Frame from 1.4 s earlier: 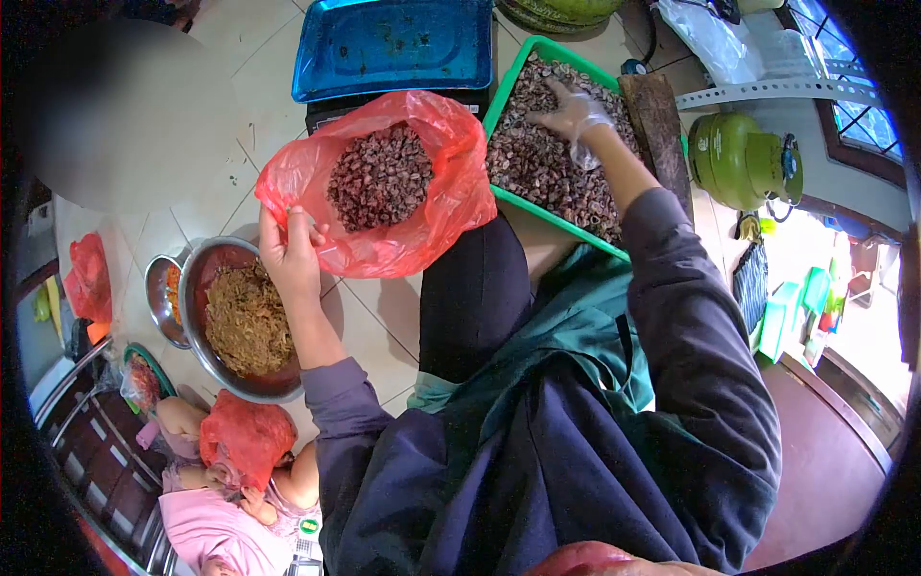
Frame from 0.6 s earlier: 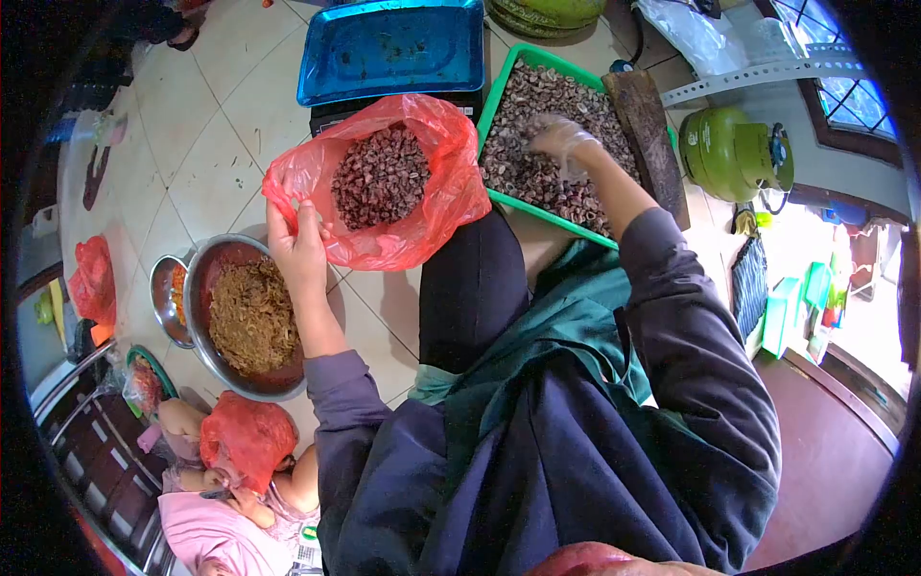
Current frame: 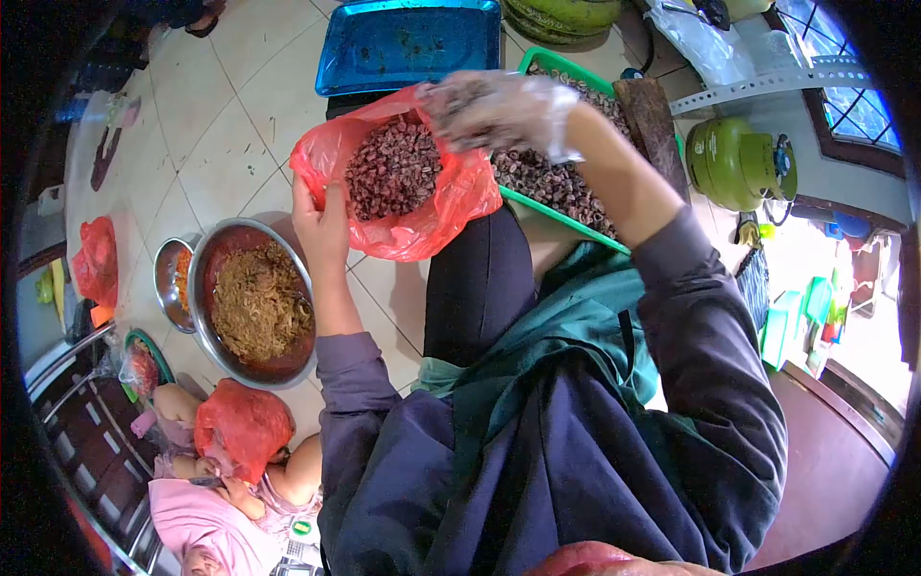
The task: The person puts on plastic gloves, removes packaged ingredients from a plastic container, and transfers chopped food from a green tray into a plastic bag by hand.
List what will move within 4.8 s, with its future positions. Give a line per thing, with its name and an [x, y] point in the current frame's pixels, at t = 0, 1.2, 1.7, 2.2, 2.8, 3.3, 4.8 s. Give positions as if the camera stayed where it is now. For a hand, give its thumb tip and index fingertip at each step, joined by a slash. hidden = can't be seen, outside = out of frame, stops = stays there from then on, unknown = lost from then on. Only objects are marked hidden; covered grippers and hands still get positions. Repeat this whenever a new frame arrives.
red plastic bag: [394, 176] [398, 164] [421, 164] [420, 169] [406, 170] [438, 153] [397, 176]
handful of chopped food: [458, 107] hidden [585, 160] [575, 114] hidden hidden hidden
left hand: [334, 181]/[315, 155] [485, 174]/[474, 164] [548, 213]/[555, 189] [543, 210]/[554, 184] [505, 243]/[496, 196] [371, 166]/[330, 144] [330, 182]/[308, 149]
right hand: [457, 133]/[438, 116] [562, 192]/[570, 141] [578, 164]/[571, 147] [569, 125]/[550, 105] [433, 162]/[411, 149] [542, 149]/[552, 113] [398, 204]/[387, 160]

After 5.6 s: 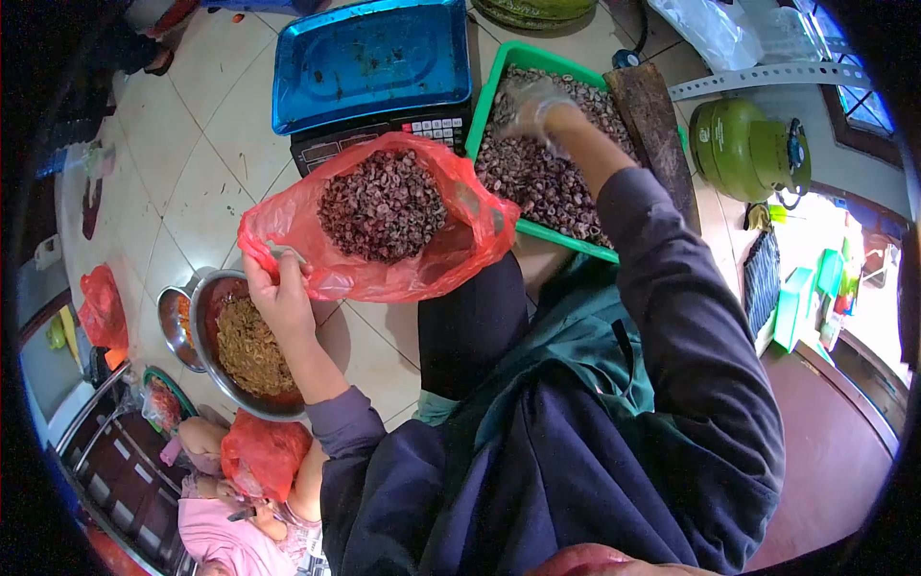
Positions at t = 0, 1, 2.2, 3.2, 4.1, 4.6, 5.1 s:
red plastic bag: [380, 217] [370, 242] [383, 220] [373, 238] [385, 223] [383, 232] [376, 237]
handful of chopped food: hidden [535, 130] hidden [473, 146] [542, 152] [557, 154] [537, 134]
left hand: [288, 251]/[263, 225] [292, 264]/[271, 237] [294, 254]/[270, 228] [297, 263]/[275, 234] [300, 259]/[275, 230] [293, 266]/[270, 240] [297, 260]/[279, 235]
right hand: [504, 137]/[511, 92] [528, 166]/[503, 146] [514, 179]/[510, 139] [468, 193]/[437, 157] [548, 201]/[538, 147] [559, 168]/[545, 147] [546, 170]/[516, 142]

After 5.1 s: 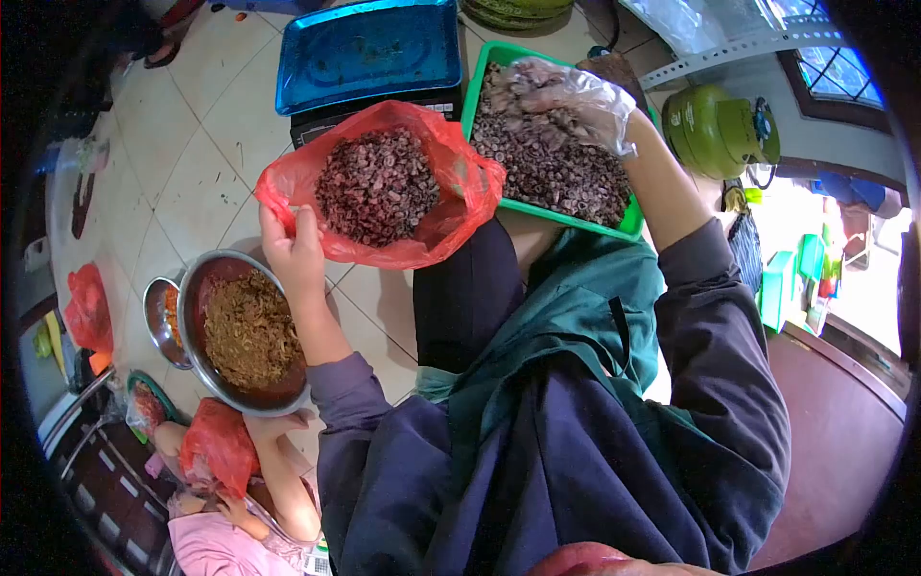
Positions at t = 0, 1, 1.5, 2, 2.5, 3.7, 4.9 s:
red plastic bag: [381, 186] [388, 175] [390, 178] [379, 189] [364, 204] [380, 176] [364, 192]
handful of chopped food: [527, 92] hidden hidden [562, 116] [362, 157] hidden hidden
right hand: [536, 121]/[509, 100] [530, 109]/[546, 77] [516, 167]/[509, 134] [551, 126]/[541, 103] [368, 193]/[348, 169] [500, 155]/[496, 127] [371, 202]/[348, 174]

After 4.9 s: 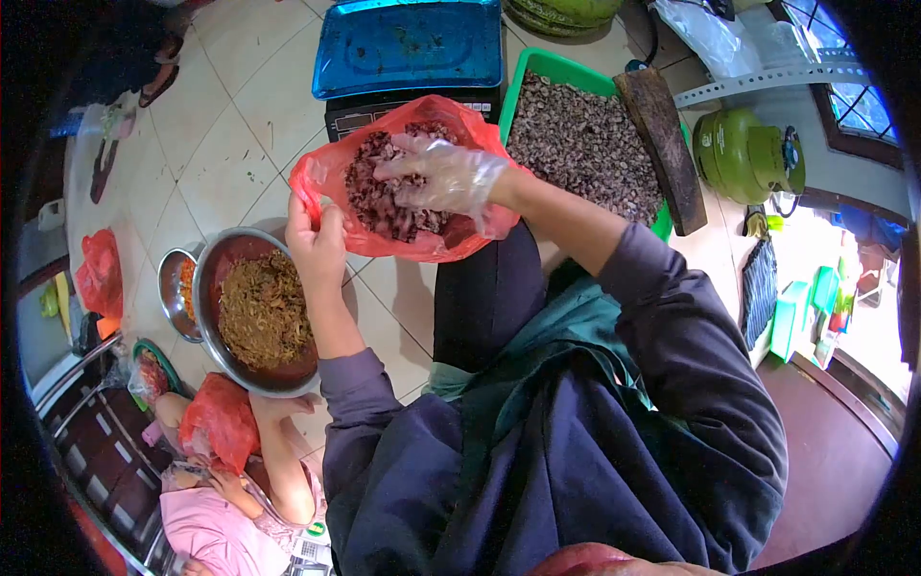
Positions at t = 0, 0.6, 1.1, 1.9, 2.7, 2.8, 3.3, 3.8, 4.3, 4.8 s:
red plastic bag: [400, 184] [420, 173] [420, 173] [414, 189] [443, 178] [447, 179] [432, 178] [439, 177] [444, 175] [433, 177]
dark wooden board: [663, 148] [663, 148] [663, 148] [663, 148] [677, 144] [678, 145] [708, 182] [785, 206] [799, 197] [799, 175]
handful of chopped food: hidden hidden [555, 146] [394, 164] hidden hidden hidden hidden hidden hidden
left hand: [331, 205]/[318, 171] [333, 204]/[319, 174] [336, 203]/[323, 176] [339, 207]/[326, 175] [389, 196]/[356, 177] [400, 194]/[365, 174] [388, 194]/[354, 170] [401, 190]/[360, 165] [407, 192]/[370, 170] [374, 189]/[353, 185]
right hand: [405, 195]/[384, 165] [528, 157]/[536, 121] [548, 156]/[545, 135] [410, 200]/[389, 159] [671, 160]/[689, 133] [670, 165]/[689, 135] [702, 203]/[724, 177] [775, 221]/[802, 209] [799, 180]/[818, 172] [795, 155]/[813, 148]

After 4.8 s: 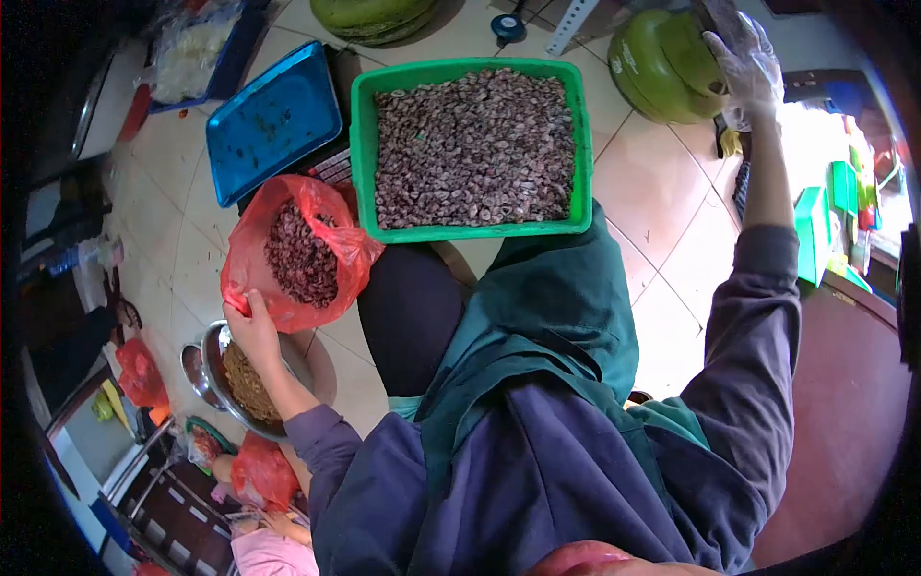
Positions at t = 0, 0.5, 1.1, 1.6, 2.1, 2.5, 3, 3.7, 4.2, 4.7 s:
red plastic bag: [299, 253] [288, 256] [277, 268] [269, 283] [274, 276] [283, 262] [283, 261] [269, 287] [273, 270] [282, 260]
handful of chopped food: hidden hidden [456, 155] [296, 199] [378, 177] [424, 169] [464, 163] [252, 265] hidden hidden
left hand: [251, 289]/[242, 289] [231, 299]/[228, 288] [230, 298]/[225, 287] [230, 304]/[221, 289] [231, 304]/[223, 290] [235, 302]/[225, 288] [238, 302]/[226, 286] [235, 307]/[224, 288] [230, 305]/[226, 297] [236, 301]/[227, 288]
right hand: [708, 33]/[730, 12] [475, 144]/[491, 95] [451, 167]/[449, 146] [285, 203]/[277, 180] [267, 276]/[253, 240] [474, 171]/[494, 125] [458, 179]/[454, 159] [235, 281]/[232, 255] [350, 191]/[352, 153] [452, 198]/[462, 152]

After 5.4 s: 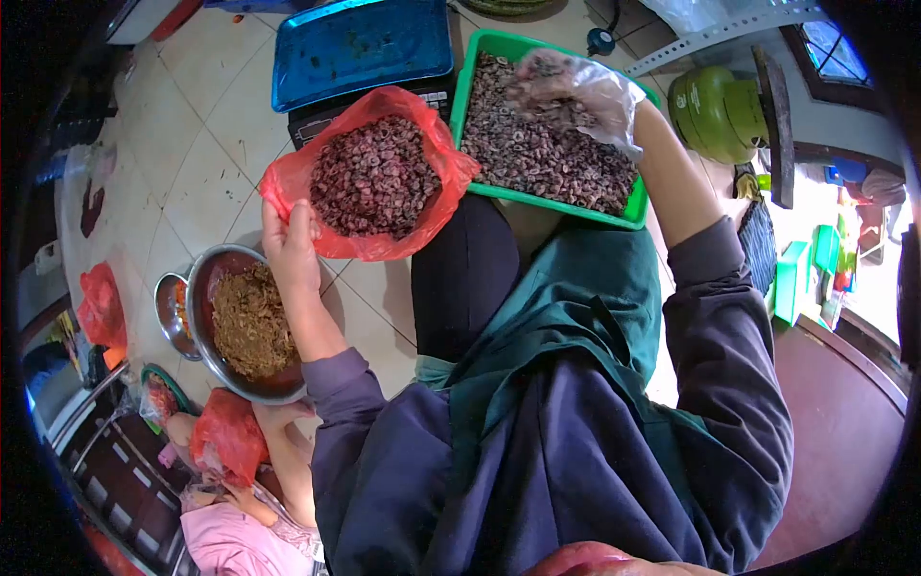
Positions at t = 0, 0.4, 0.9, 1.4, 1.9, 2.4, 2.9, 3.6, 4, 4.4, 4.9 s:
handful of chopped food: [547, 95] [342, 178] [464, 144] [534, 132] [485, 89] hidden hidden [557, 92] [347, 160] hidden hidden
right hand: [528, 96]/[513, 85] [345, 193]/[338, 157] [517, 110]/[530, 86] [535, 148]/[518, 125] [467, 95]/[452, 78] [419, 127]/[390, 116] [497, 159]/[496, 125] [542, 107]/[526, 85] [350, 182]/[338, 149] [536, 77]/[540, 57] [528, 149]/[524, 117]

